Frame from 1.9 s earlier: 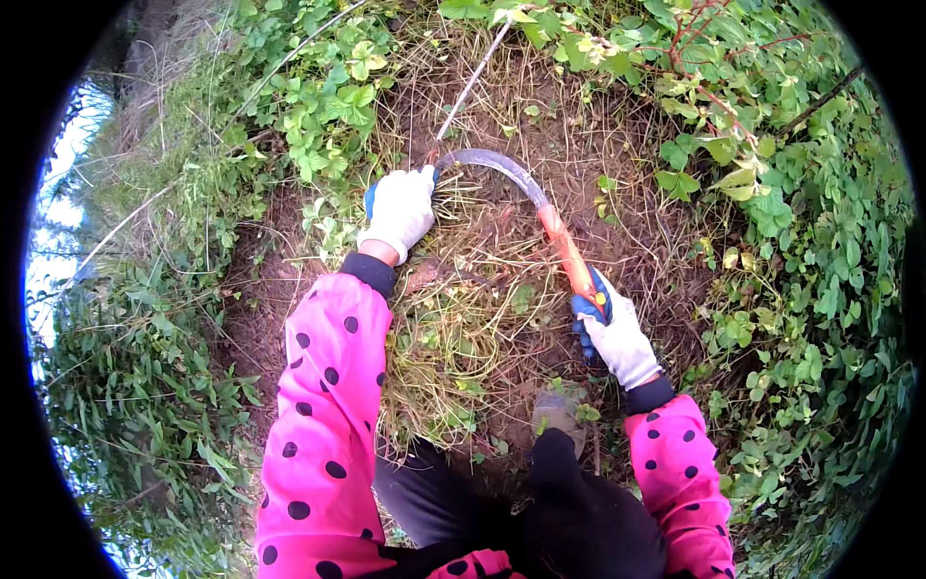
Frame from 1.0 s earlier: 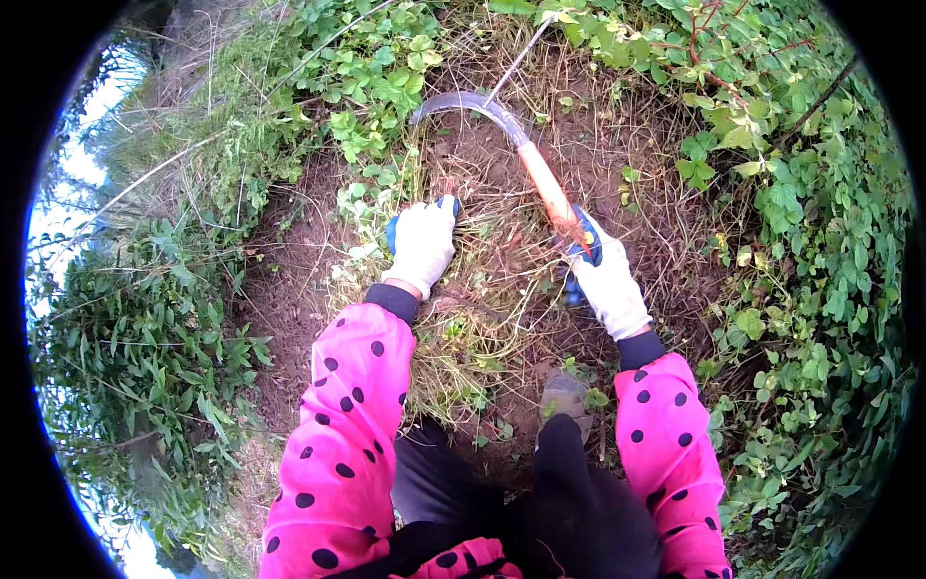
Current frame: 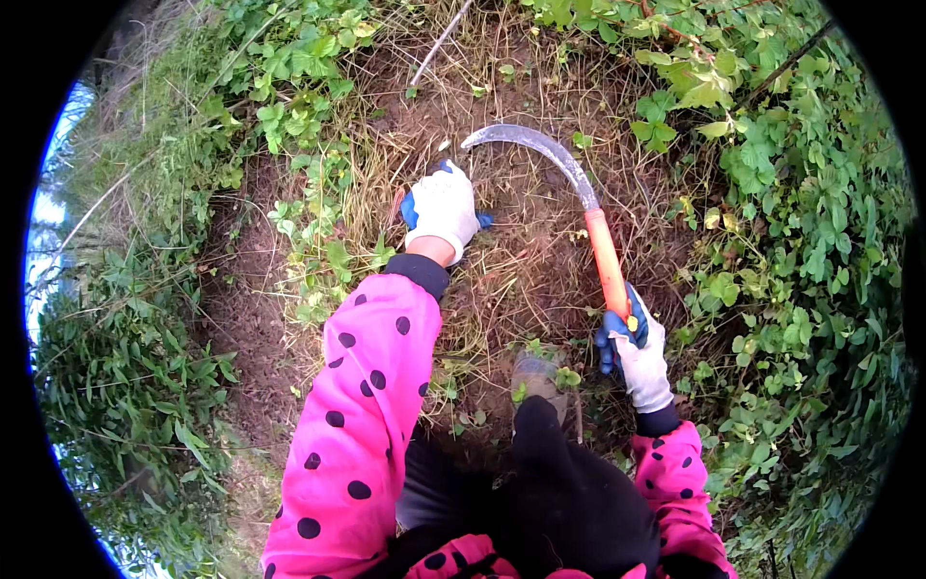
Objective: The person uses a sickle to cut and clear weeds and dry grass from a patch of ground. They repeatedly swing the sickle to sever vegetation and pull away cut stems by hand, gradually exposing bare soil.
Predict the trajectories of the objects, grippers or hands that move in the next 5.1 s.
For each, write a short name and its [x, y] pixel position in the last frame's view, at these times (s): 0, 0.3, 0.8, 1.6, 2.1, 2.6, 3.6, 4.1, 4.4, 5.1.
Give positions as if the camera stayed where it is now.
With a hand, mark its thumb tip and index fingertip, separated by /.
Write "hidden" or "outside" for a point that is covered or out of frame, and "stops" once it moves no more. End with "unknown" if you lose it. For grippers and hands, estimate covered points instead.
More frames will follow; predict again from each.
sickle with orange handle: [595, 214] [571, 289] [600, 258] [592, 310] [538, 240] [458, 162] [688, 258] [694, 283] [640, 233] [555, 179]
bunch of dry grass and weeds: [470, 297] [446, 309] [407, 358] [379, 363] [342, 334] [327, 357] hidden hidden hidden hidden
left hand: [480, 213]/[446, 168] [447, 253]/[444, 240] [394, 330]/[398, 316] [354, 350]/[354, 339] [352, 353]/[353, 348] [357, 407]/[333, 367] [510, 343]/[530, 318] [585, 346]/[594, 332] [339, 246]/[362, 268] [395, 182]/[384, 127]
right hand: [610, 329]/[622, 285] [607, 359]/[616, 322] [617, 370]/[621, 343] [590, 423]/[619, 388] [575, 367]/[588, 326] [490, 222]/[484, 206] [665, 325]/[673, 301] [659, 342]/[670, 318] [621, 303]/[631, 274] [551, 234]/[562, 214]

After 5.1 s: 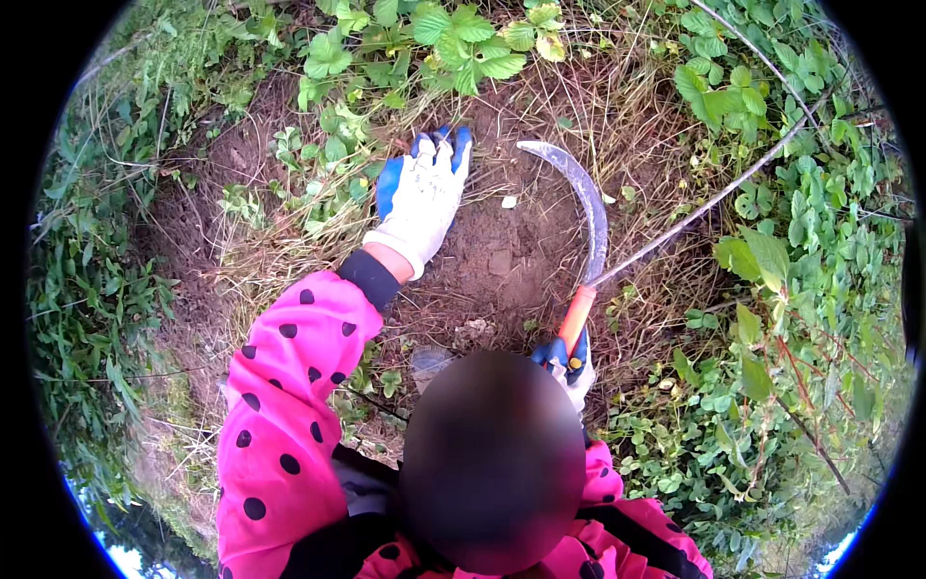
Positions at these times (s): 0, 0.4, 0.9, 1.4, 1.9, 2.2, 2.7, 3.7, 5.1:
sickle with orange handle: [586, 289] [522, 235] [560, 322] [538, 323] [550, 296] [572, 275] [493, 309] [597, 91] [497, 267]
wisp of dry grass stems: [412, 138] [447, 176] [397, 190] [212, 270] hidden hidden hidden hidden hidden
handful of leafy weeds and stems: hidden hidden hidden hidden hidden hidden [403, 101] [490, 5] [378, 164]
left hand: [437, 190]/[461, 128] [444, 210]/[439, 171] [389, 201]/[392, 171] [208, 283]/[205, 271] [424, 290]/[399, 222] [364, 245]/[359, 227] [313, 255]/[307, 231] [515, 31]/[520, 26] [383, 162]/[397, 146]
right hand: [557, 341]/[571, 317] [505, 300]/[524, 267] [539, 381]/[557, 346] [531, 379]/[546, 343] [528, 357]/[543, 324] [548, 337]/[564, 307] [500, 359]/[515, 323] [571, 180]/[612, 141] [481, 354]/[503, 308]

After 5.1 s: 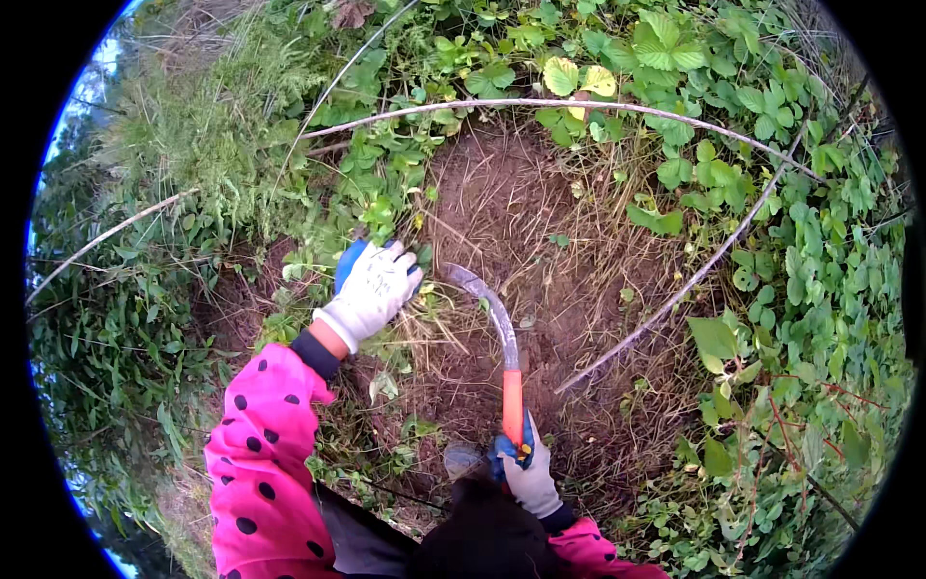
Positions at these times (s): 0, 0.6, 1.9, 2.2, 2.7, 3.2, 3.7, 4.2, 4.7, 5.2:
sickle with orange handle: [512, 372] [525, 328] [476, 203] [472, 217] [557, 333] [492, 205] [371, 392] [478, 293] [488, 260] [507, 300]
handful of leafy weeds and stems: [405, 282] [401, 273] [371, 157] [376, 149] [336, 347] [296, 388] [270, 403] [263, 419] [273, 402] [283, 402]
brown rock: hidden hidden hidden hidden hidden hidden [352, 215] [299, 346] hidden hidden
left hand: [403, 286]/[414, 271] [389, 276]/[423, 232] [346, 163]/[352, 115] [347, 170]/[356, 125] [345, 379]/[345, 355] [311, 413]/[309, 406] [282, 446]/[279, 410] [271, 457]/[265, 421] [290, 442]/[281, 401] [295, 439]/[289, 402]
right hand: [499, 450]/[520, 409] [514, 400]/[539, 361] [462, 291]/[478, 254] [455, 307]/[460, 289] [524, 425]/[553, 383] [481, 285]/[488, 269] [420, 464]/[411, 418] [469, 381]/[478, 349] [487, 345]/[504, 307] [492, 389]/[505, 349]

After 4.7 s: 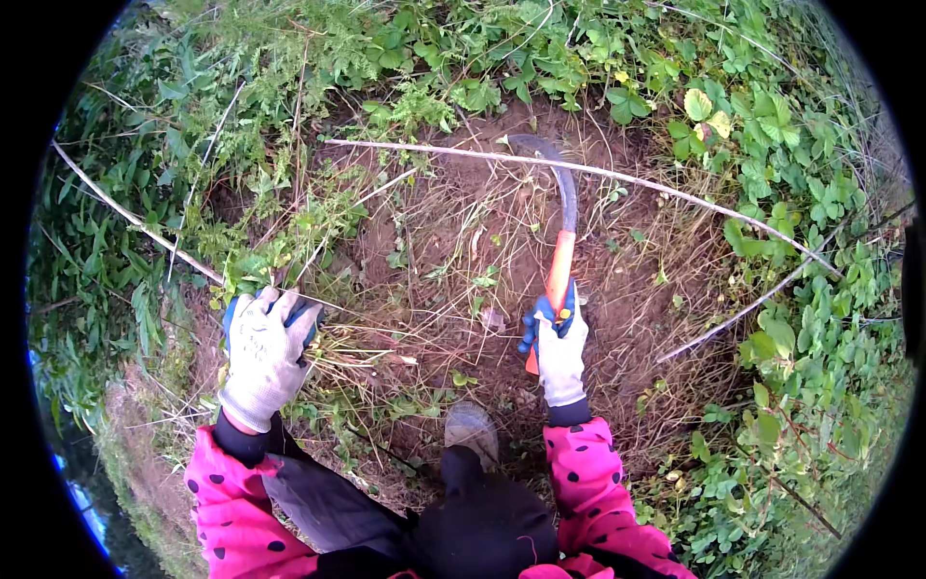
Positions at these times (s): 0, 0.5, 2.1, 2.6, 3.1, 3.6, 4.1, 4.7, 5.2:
sickle with orange handle: [566, 234] [568, 278] [445, 296] stops
handful of leafy weeds and stems: [289, 307] [299, 310] [392, 311] [355, 321] [385, 378] [372, 326] [368, 327] [347, 378] [408, 338]
long dry stalk: [593, 171] [593, 171] [254, 135] [383, 106] [534, 104] [340, 173] [345, 182] [512, 313] [429, 200]
left hand: [305, 357]/[317, 305] [312, 355]/[325, 310] [433, 334]/[437, 325] [407, 366]/[410, 354] [402, 400]/[407, 392] [376, 353]/[361, 304] [350, 353]/[332, 318] [378, 423]/[391, 405] [433, 349]/[350, 269]
right hand: [541, 312]/[564, 282] [530, 356]/[551, 322] [272, 267]/[263, 234] unknown

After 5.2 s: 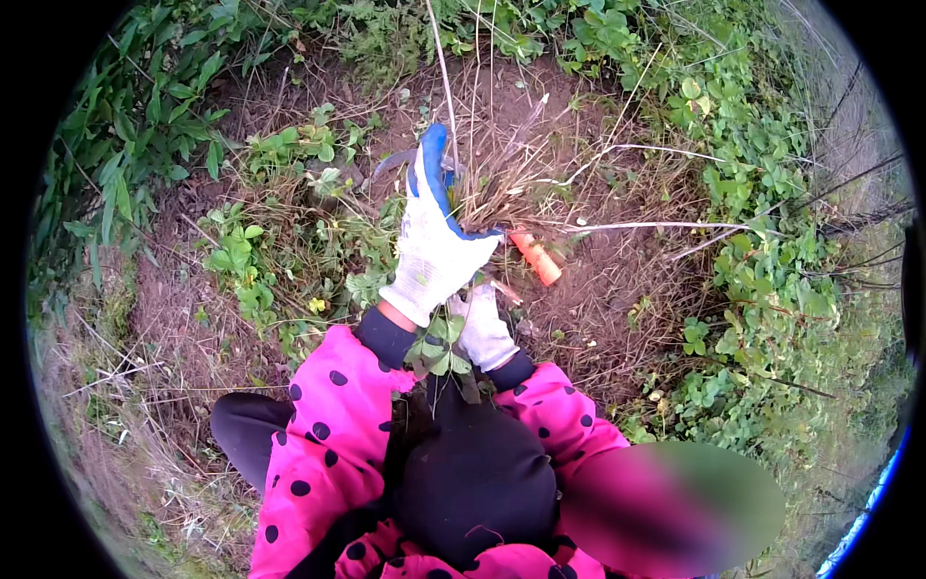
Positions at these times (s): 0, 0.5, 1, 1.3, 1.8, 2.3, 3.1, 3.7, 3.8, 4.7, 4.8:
sickle with orange handle: [515, 234] [515, 234] [515, 234] [515, 234] [515, 234] [485, 185] [522, 344] [522, 73] [439, 81] [512, 253] [504, 248]
handful of leafy weeds and stems: [477, 210] [432, 252] [402, 287] [397, 291] [341, 314] [295, 293] [202, 265] [162, 325] hidden hidden hidden
long dry stalk: [450, 123] [551, 249] [495, 311] [382, 191] [296, 135] [378, 155] [283, 129] [247, 201] [266, 183] hidden hidden
brown rock: [332, 181] [332, 181] [332, 181] [332, 181] [332, 181] [332, 181] [332, 181] [332, 181] [332, 181] [332, 181] [300, 284]
clump of broad-leaved weeds and straw: [260, 224] [260, 224] [260, 224] [260, 224] [260, 224] [260, 224] [260, 224] [260, 224] [260, 224] [257, 253] [256, 259]
left hand: [495, 226]/[433, 134] [472, 283]/[483, 243] [415, 311]/[429, 292] [398, 307]/[420, 272] [356, 334]/[349, 302] [303, 307]/[279, 295] [230, 273]/[222, 265] [161, 365]/[137, 345] [173, 327]/[147, 291] [309, 339]/[316, 311] [315, 347]/[314, 310]
right hand: [441, 315]/[444, 292] [425, 338]/[420, 320] [553, 167]/[518, 171] [426, 289]/[422, 280] [435, 321]/[426, 284] [539, 261]/[561, 231] [536, 400]/[552, 372] [532, 200]/[559, 160] [488, 175]/[502, 133] [506, 342]/[528, 316] [496, 336]/[516, 310]

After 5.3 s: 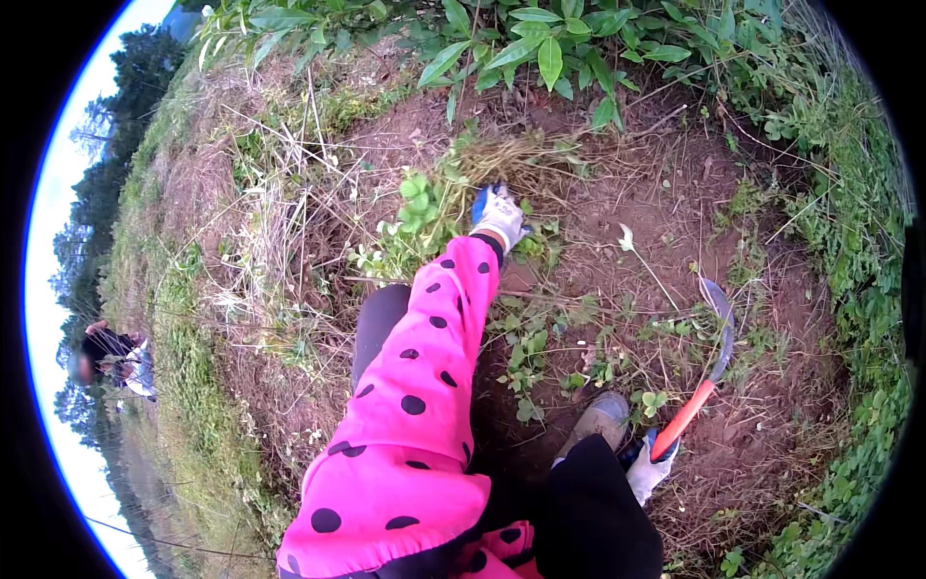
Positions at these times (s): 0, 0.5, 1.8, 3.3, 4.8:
sickle with orange handle: [709, 385] [696, 360] [653, 446] [813, 219] [665, 407]
brown rock: [548, 267] [504, 255] [504, 255] [504, 255] hidden
bunch of fern-like weeds: hidden hidden hidden [801, 167] [570, 287]
handful of green sprigs: hidden [736, 306] [540, 206] hidden hidden
left hand: [517, 234]/[502, 218] [495, 201]/[510, 162] [499, 220]/[499, 213] [599, 392]/[638, 383] [513, 263]/[503, 248]
right hand: [650, 434]/[677, 430] [643, 419]/[668, 415] [605, 498]/[627, 491] [792, 311]/[816, 301] [619, 465]/[649, 460]

